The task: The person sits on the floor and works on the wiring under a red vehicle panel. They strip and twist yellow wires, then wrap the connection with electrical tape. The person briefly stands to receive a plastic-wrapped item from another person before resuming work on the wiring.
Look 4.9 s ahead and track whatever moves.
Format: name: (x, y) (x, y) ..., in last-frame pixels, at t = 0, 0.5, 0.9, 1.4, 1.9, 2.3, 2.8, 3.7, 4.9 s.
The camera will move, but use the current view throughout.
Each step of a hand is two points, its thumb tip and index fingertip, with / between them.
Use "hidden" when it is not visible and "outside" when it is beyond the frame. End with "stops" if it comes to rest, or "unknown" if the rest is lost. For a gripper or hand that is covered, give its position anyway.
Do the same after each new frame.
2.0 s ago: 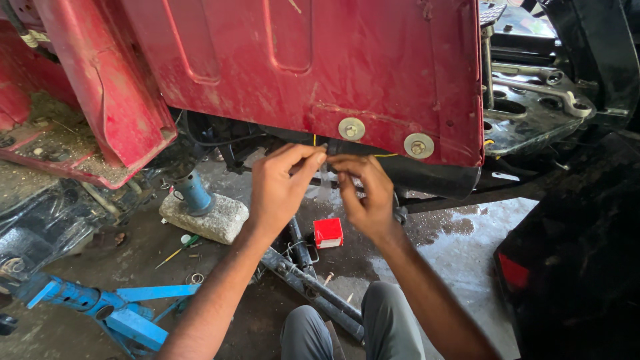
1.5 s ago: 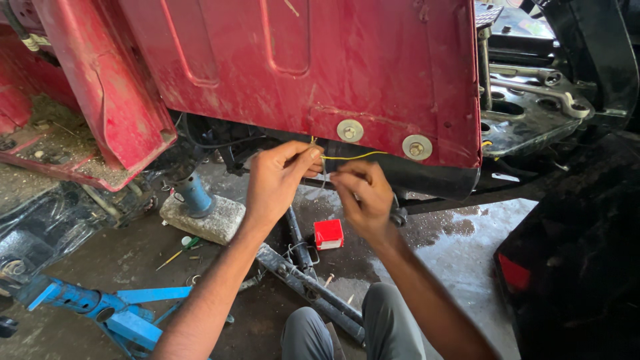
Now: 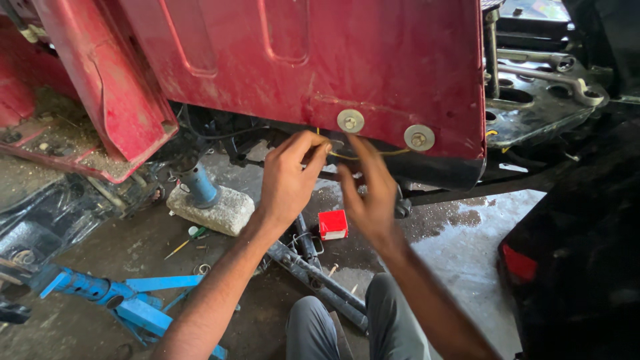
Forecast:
thin yellow wire: (352, 158) (359, 160) (362, 165) (359, 164) (358, 166) (387, 148) (388, 146) (381, 151) hidden
clear plastic strip: (335, 145) (350, 145) (338, 143) (327, 158) (316, 175) (313, 164) hidden hidden hidden
left hand: (326, 146)/(323, 144) (327, 139)/(323, 147) (328, 141)/(325, 148) (330, 153)/(332, 145) (326, 148)/(328, 146) (314, 140)/(323, 143) (316, 142)/(326, 141) (308, 154)/(307, 146) (316, 146)/(316, 139)
right hand: (347, 169)/(351, 144) (346, 151)/(342, 142) (352, 141)/(345, 146) (325, 160)/(321, 158) (327, 184)/(325, 171) (329, 162)/(320, 148) (337, 150)/(334, 142) (323, 146)/(323, 140) (335, 136)/(333, 130)

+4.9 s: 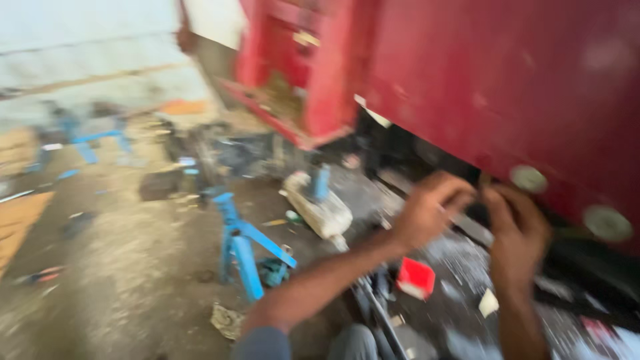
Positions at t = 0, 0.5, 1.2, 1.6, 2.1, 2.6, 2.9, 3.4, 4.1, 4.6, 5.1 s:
thin yellow wire: hidden (565, 221) (528, 229) (533, 228) (538, 227) (553, 225) (553, 226) (544, 214) (493, 186) (507, 196) (495, 192)
clear plastic strip: hidden hidden hidden hidden hidden (477, 193) (484, 190) (490, 193) (500, 196) (507, 202) (493, 193)
left hand: (471, 196)/(473, 190) (481, 191)/(480, 174) (468, 183)/(467, 183) (465, 180)/(472, 183) (465, 178)/(470, 186) (469, 182)/(474, 187) (473, 188)/(480, 192) (478, 192)/(479, 188) (478, 182)/(476, 179) (479, 187)/(481, 191) (483, 190)/(481, 185)
right hand: (493, 195)/(491, 190) (498, 190)/(493, 186) (473, 207)/(479, 183) (482, 202)/(488, 192) (487, 209)/(477, 199) (493, 197)/(496, 193) (490, 197)/(497, 194) (485, 197)/(496, 202) (507, 210)/(520, 213) (502, 211)/(523, 194) (500, 202)/(507, 200)

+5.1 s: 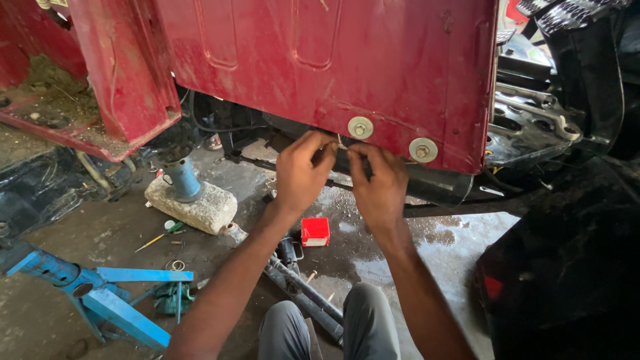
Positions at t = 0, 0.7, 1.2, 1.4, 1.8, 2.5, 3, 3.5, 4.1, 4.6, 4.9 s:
left hand: (333, 145)/(330, 141) (334, 148)/(328, 148) (314, 164)/(320, 136) (338, 143)/(338, 137) (339, 151)/(332, 142) (340, 144)/(335, 140) (331, 141)/(331, 139) (338, 145)/(340, 144) (342, 153)/(335, 147) (338, 154)/(336, 148) (337, 149)/(336, 145)
right hand: (350, 153)/(354, 150) (363, 148)/(365, 145) (367, 161)/(360, 153) (363, 161)/(357, 151) (369, 152)/(363, 146) (354, 150)/(351, 142) (355, 141)/(352, 151) (363, 143)/(364, 140) (377, 142)/(380, 132) (365, 134)/(367, 133) (351, 137)/(355, 146)

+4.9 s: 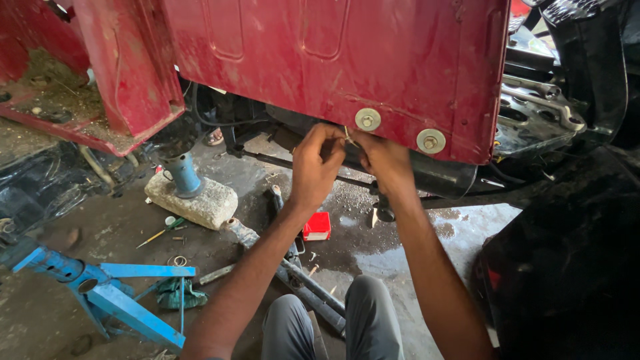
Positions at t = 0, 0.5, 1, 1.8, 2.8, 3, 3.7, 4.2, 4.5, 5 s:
thin yellow wire: (352, 141) (349, 139) (345, 138) (341, 129) (339, 129) (342, 131) (350, 137) (353, 143) (354, 143) (348, 142)
left hand: (341, 142)/(340, 138) (338, 143)/(335, 137) (333, 130)/(335, 135) (335, 131)/(332, 129) (344, 135)/(339, 121) (340, 132)/(339, 126) (338, 131)/(341, 126) (340, 130)/(342, 129) (336, 129)/(335, 131) (337, 130)/(335, 134)
right hand: (355, 130)/(358, 139) (357, 131)/(351, 143) (349, 130)/(359, 150) (351, 131)/(348, 135) (352, 138)/(350, 132) (352, 137)/(351, 130) (356, 145)/(356, 141) (362, 156)/(367, 148) (354, 155)/(367, 141) (356, 146)/(361, 143)

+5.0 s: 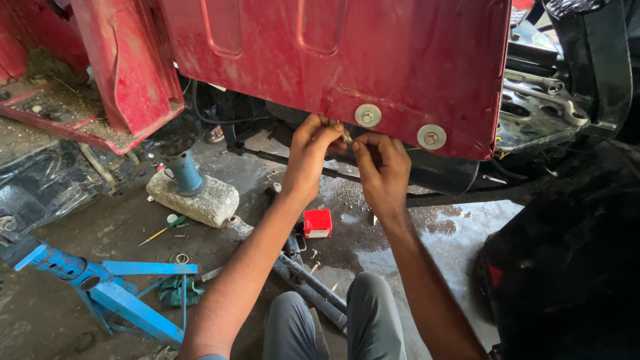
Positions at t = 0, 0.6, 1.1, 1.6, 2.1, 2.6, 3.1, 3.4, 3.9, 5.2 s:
thin yellow wire: (348, 139) (351, 138) (360, 147) (366, 157) (369, 153) (358, 151) (361, 152) (363, 154) (366, 153) (387, 155)
clear plastic strip: (346, 137) (344, 137) (342, 136) (356, 157) (357, 157) (349, 145) (345, 140) (345, 140) (348, 148) (342, 163)
left hand: (337, 127)/(335, 131) (337, 125)/(338, 129) (346, 143)/(355, 139) (352, 147)/(357, 148) (342, 148)/(350, 136) (344, 143)/(349, 135) (353, 156)/(354, 156) (344, 152)/(337, 137) (345, 157)/(343, 143) (342, 185)/(337, 181)
right hand: (356, 143)/(361, 140) (363, 150)/(369, 150) (362, 158)/(366, 160) (361, 170)/(365, 170) (371, 171)/(379, 162) (363, 156)/(359, 155) (368, 157)/(363, 154) (369, 159)/(366, 155) (372, 157)/(369, 153) (355, 157)/(352, 152)

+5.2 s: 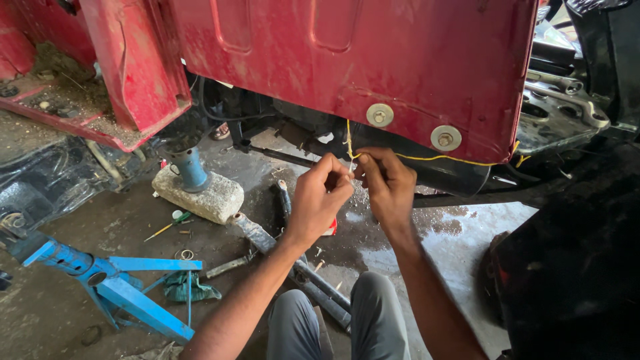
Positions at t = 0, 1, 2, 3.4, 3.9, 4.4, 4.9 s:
thin yellow wire: (397, 155) (372, 155) (358, 147) (356, 145) (353, 145) (355, 143) (350, 132)
clear plastic strip: (351, 162) (357, 144) (357, 145) (364, 153) (365, 156) (359, 156) hidden
left hand: (351, 185)/(345, 181) (332, 138)/(346, 138) (354, 155)/(351, 154) (352, 148)/(343, 146) (345, 144)/(339, 143) (349, 140)/(345, 141) (357, 143)/(345, 134)
right hand: (364, 156)/(361, 151) (377, 160)/(374, 153) (363, 158)/(364, 147) (369, 151)/(371, 146) (368, 155)/(368, 152) (364, 158)/(365, 154) (365, 160)/(366, 154)

